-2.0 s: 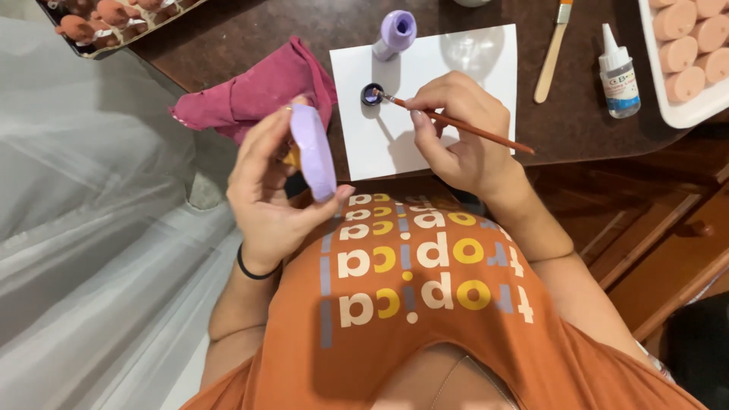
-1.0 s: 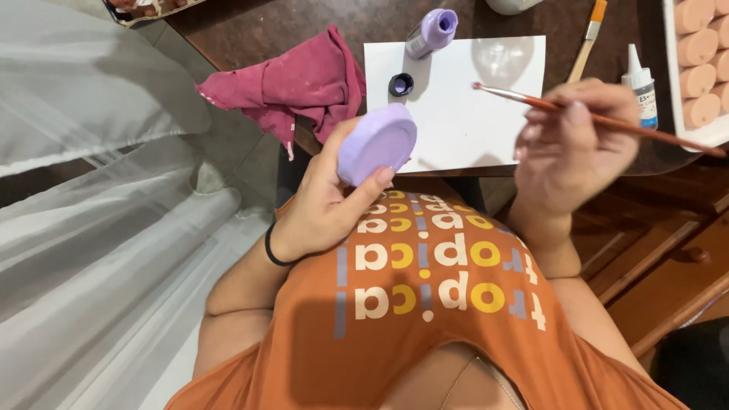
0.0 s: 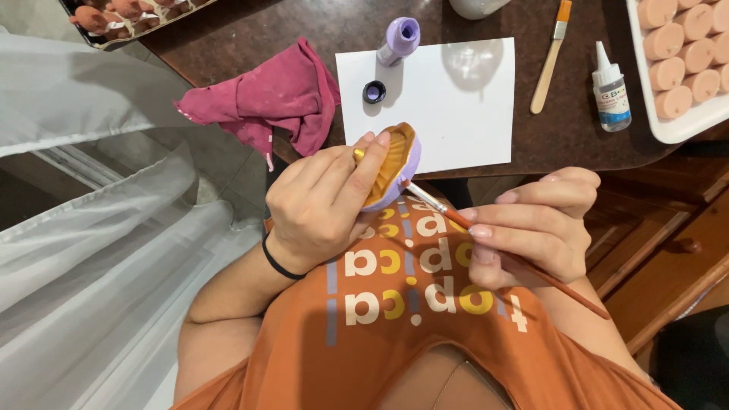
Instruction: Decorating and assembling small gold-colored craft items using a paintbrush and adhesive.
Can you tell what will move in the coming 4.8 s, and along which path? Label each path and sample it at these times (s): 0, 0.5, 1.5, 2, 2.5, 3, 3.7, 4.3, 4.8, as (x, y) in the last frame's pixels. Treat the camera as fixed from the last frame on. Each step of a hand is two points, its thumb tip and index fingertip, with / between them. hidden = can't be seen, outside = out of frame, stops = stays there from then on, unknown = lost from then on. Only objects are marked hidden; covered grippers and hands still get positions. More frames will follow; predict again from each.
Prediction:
thin paintbrush with reddish-brown handle: (505, 249) (512, 247) (507, 257) (503, 260) (501, 265) (497, 264) (518, 248) (519, 262) (508, 267)
left hand: (384, 229)/(380, 137) (386, 219)/(382, 136) (391, 232)/(385, 139) (392, 212)/(386, 140) (395, 220)/(387, 138) (393, 228)/(386, 137) (391, 227)/(385, 144) (398, 224)/(386, 141) (396, 218)/(386, 141)
right hand: (488, 241)/(476, 230) (496, 239)/(485, 229) (494, 246)/(477, 240) (490, 248)/(470, 244) (485, 260)/(461, 247) (483, 265)/(456, 248) (501, 235)/(484, 230) (499, 245)/(474, 242) (494, 265)/(465, 248)

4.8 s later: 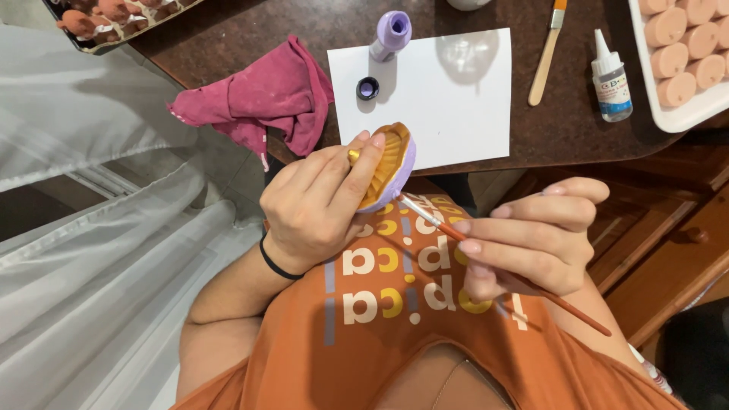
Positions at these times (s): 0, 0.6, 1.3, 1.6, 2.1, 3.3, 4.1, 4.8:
thin paintbrush with reddish-brown handle: (502, 264) (500, 268) (498, 262) (490, 272) (494, 278) (518, 263) (505, 262) (504, 284)
left hand: (386, 217)/(376, 138) (386, 222)/(376, 137) (389, 220)/(375, 136) (384, 209)/(376, 137) (386, 225)/(376, 138) (367, 176)/(380, 144) (375, 180)/(381, 144) (372, 159)/(386, 146)
right hand: (488, 263)/(459, 246) (485, 261)/(456, 252) (478, 258)/(450, 250) (475, 266)/(447, 251) (492, 271)/(450, 261) (498, 241)/(469, 235) (489, 252)/(457, 239) (499, 291)/(459, 262)

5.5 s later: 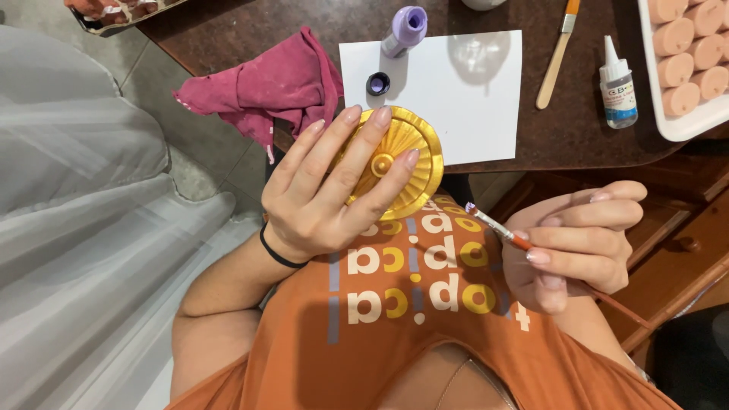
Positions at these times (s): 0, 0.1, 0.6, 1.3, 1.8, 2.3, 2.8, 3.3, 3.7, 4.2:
round gold and lavender lid: (386, 163) (387, 162) (386, 162) (378, 154) (382, 174) (367, 173) (328, 159) (313, 136) (316, 137) (349, 145)
thin paintbrush with reddish-brown handle: (557, 266) (558, 266) (524, 208) (634, 203) (618, 216) (530, 243) (553, 200) (455, 116) (465, 103) (555, 145)
left hand: (390, 166)/(412, 151) (388, 160)/(411, 150) (387, 157)/(405, 148) (377, 170)/(396, 155) (365, 185)/(381, 168) (381, 174)/(371, 144) (347, 161)/(326, 132) (328, 142)/(311, 122) (336, 144)/(313, 117) (348, 142)/(340, 122)
right hand: (555, 264)/(527, 252) (556, 265)/(530, 254) (472, 277)/(467, 236) (676, 260)/(648, 193) (635, 236)/(614, 206) (491, 220)/(485, 214) (502, 171)/(489, 172) (417, 104)/(408, 99) (415, 97)/(408, 91) (510, 111)/(506, 112)

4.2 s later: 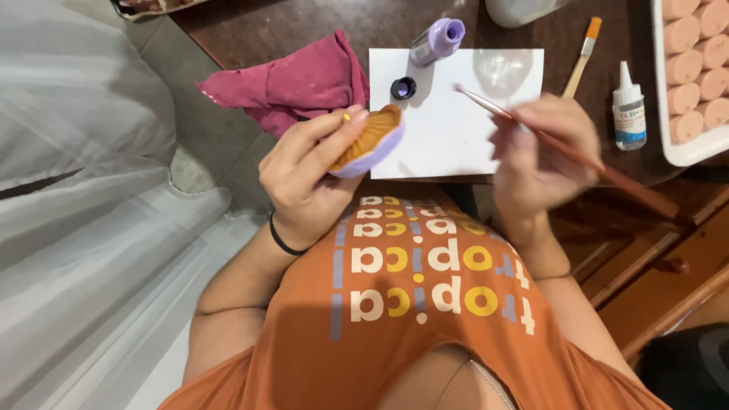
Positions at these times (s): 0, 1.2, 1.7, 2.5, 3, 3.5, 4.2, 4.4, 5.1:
round gold and lavender lid: (367, 142) (396, 159) (397, 158) (399, 160) (399, 161) (397, 165) (395, 160) (395, 159) (363, 149)
thin paintbrush with reddish-brown handle: (565, 150) (530, 252) (521, 253) (535, 252) (534, 245) (542, 248) (531, 256) (524, 263) (563, 248)
left hand: (366, 140)/(360, 119) (386, 167)/(391, 140) (385, 164)/(393, 139) (383, 162)/(392, 140) (384, 166)/(391, 143) (381, 164)/(389, 144) (381, 161)/(390, 143) (380, 164)/(389, 142) (362, 154)/(352, 129)
right hand: (523, 117)/(519, 117) (496, 226)/(479, 215) (490, 231)/(475, 216) (500, 227)/(485, 213) (501, 221)/(484, 208) (506, 219)/(489, 210) (494, 225)/(479, 212) (488, 231)/(467, 217) (516, 207)/(497, 203)

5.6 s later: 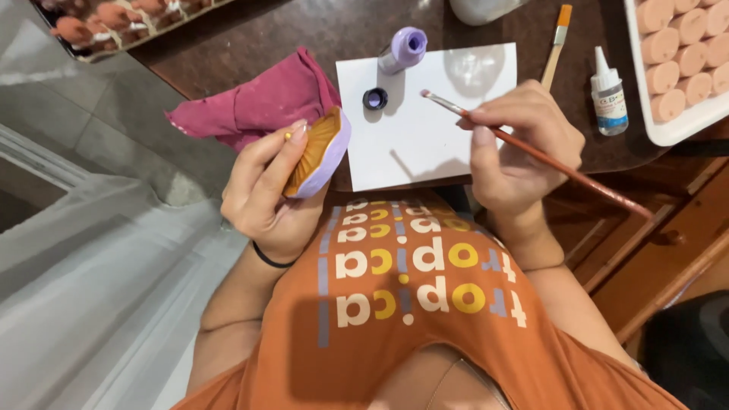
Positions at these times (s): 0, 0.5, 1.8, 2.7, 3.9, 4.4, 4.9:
round gold and lavender lid: (317, 153) (323, 152) (342, 158) (338, 159) stops
thin paintbrush with reddish-brown handle: (534, 153) (446, 132) (462, 249) (482, 231) (468, 246) (449, 260) (444, 261)
left hand: (321, 150)/(299, 135) (325, 149)/(308, 130) (344, 160)/(330, 139) (317, 165)/(329, 146) (310, 166)/(326, 145) (317, 165)/(326, 144) (324, 166)/(325, 146)
right hand: (474, 120)/(468, 119) (403, 111)/(398, 114) (417, 238)/(419, 213) (451, 207)/(442, 203) (434, 228)/(425, 220) (410, 262)/(409, 231) (404, 268)/(404, 235)

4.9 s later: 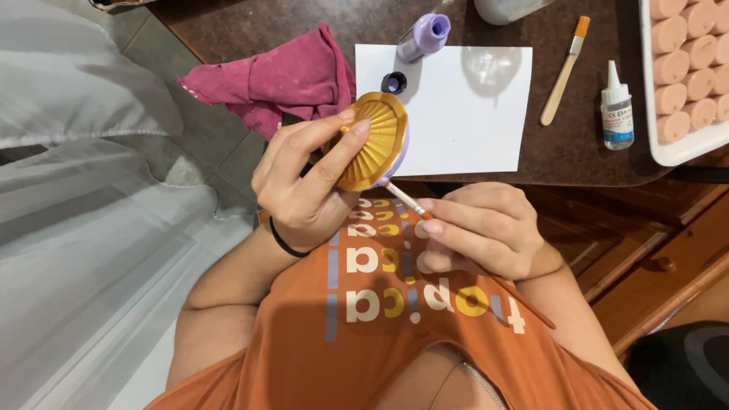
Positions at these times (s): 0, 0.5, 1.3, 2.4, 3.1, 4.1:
round gold and lavender lid: (368, 141) (374, 142) (376, 142) (378, 147) (376, 146) (382, 145)
thin paintbrush with reddish-brown handle: (468, 253) (516, 221) (527, 218) (479, 261) (487, 254) (537, 236)
left hand: (357, 147)/(361, 126) (345, 143)/(367, 127) (342, 142)/(370, 130) (380, 146)/(373, 124) (382, 145)/(370, 125) (401, 154)/(382, 123)
right hand: (427, 257)/(428, 225) (457, 205)/(445, 202) (471, 199)/(457, 197) (434, 258)/(427, 218) (445, 252)/(435, 216) (516, 210)/(504, 194)

